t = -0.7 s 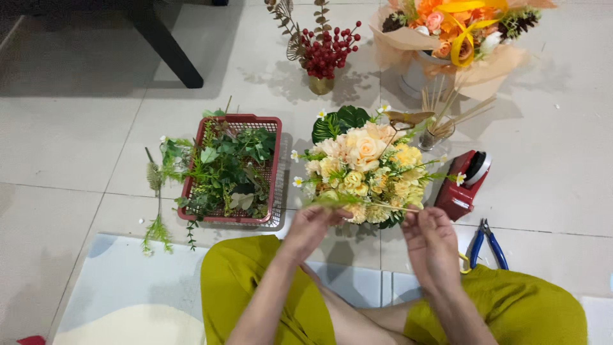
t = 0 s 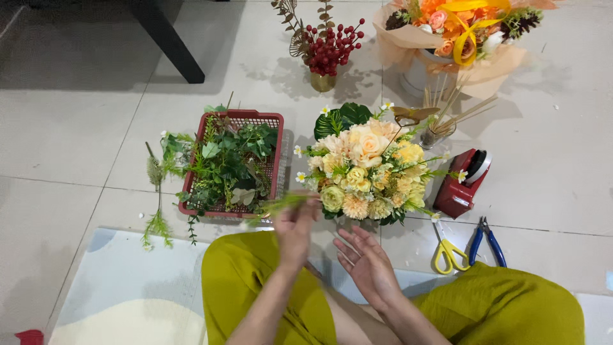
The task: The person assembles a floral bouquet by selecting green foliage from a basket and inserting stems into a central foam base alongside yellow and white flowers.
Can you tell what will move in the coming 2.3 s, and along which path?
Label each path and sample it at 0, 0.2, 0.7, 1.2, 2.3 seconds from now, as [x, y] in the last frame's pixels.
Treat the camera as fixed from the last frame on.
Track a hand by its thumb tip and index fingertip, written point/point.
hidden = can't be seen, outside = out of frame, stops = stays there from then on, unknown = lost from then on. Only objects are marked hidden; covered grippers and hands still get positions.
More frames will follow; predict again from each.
green fern sprig with small white flower: [281, 204] [271, 203] [307, 203] [332, 203] [340, 195]
left hand: [312, 199]/[315, 195] [297, 194]/[299, 189] [324, 195]/[327, 191] [340, 196]/[343, 189] [344, 196]/[341, 184]
right hand: [357, 239]/[354, 231] [365, 237]/[361, 227] stops

